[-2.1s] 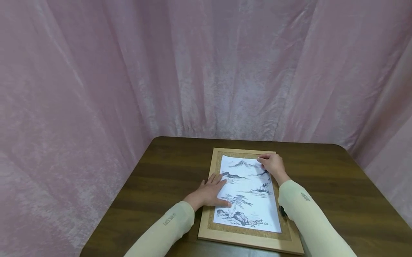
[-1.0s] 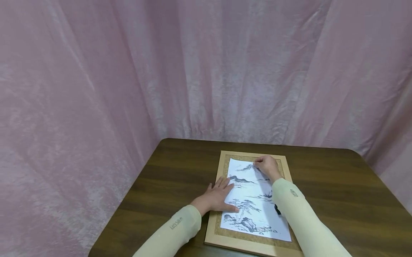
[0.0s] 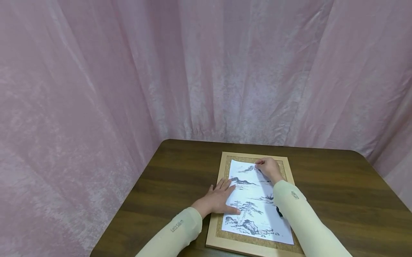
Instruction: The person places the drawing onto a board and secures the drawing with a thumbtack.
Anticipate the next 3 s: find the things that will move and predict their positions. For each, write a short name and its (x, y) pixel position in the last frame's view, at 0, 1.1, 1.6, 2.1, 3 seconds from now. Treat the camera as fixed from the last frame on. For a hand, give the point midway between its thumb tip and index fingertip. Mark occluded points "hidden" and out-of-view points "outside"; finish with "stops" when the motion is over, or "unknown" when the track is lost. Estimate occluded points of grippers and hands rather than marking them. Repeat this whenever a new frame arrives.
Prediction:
right hand: (253, 164) (254, 165) (254, 164) (254, 164) (273, 165)

